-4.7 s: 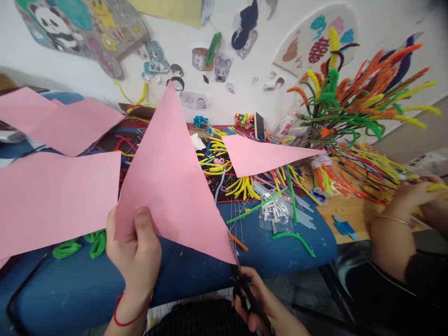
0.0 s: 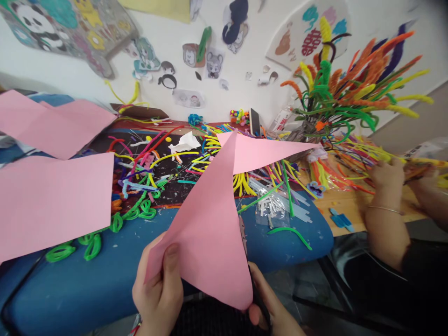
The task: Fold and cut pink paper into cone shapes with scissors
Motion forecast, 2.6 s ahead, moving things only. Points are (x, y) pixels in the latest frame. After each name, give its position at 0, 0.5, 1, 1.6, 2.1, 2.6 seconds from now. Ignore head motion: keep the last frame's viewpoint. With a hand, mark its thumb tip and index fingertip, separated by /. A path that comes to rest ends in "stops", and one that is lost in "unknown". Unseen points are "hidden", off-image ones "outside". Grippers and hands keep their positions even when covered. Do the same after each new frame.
pink paper triangle: (210, 238) (215, 238) (215, 242) (208, 244) (211, 228) (221, 262)
black-handled scissors: (249, 266) (253, 269) (262, 233) (269, 202) (264, 203) (264, 203)
left hand: (170, 247)/(178, 237) (174, 251)/(182, 240) (177, 247)/(185, 240) (179, 236)/(182, 231) (187, 214)/(187, 209) (200, 232)/(201, 236)

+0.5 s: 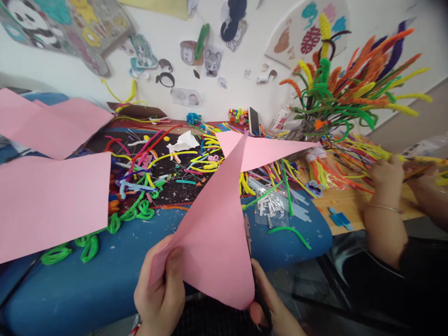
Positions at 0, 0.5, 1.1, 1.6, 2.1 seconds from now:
pink paper triangle: (214, 238) (214, 243) (207, 245) (209, 229) (220, 263)
black-handled scissors: (252, 269) (261, 233) (268, 202) (263, 203) (263, 203)
left hand: (172, 252)/(180, 241) (175, 248)/(183, 241) (177, 236)/(180, 231) (185, 214)/(185, 209) (198, 232)/(200, 236)

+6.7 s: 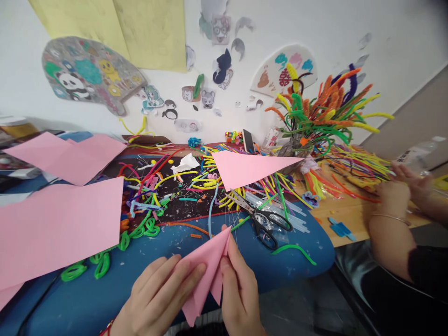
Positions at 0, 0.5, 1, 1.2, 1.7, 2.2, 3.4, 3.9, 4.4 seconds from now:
pink paper triangle: (208, 271) (212, 277) (212, 277) (211, 275) (212, 270) (211, 292) (203, 289) (191, 267) (181, 260)
left hand: (171, 286)/(193, 271) (189, 270)/(194, 240) (206, 276)/(215, 279) (205, 277)/(219, 270) (197, 268)/(208, 234) (223, 278)/(227, 243) (211, 271)/(214, 251) (166, 263)/(158, 251) (154, 253)/(148, 240)
right hand: (226, 266)/(226, 235) (226, 247)/(221, 225) (225, 248)/(220, 228) (229, 248)/(221, 229) (225, 255)/(216, 231) (227, 253)/(219, 244) (238, 249)/(228, 246) (226, 244)/(215, 246) (215, 236)/(204, 241)

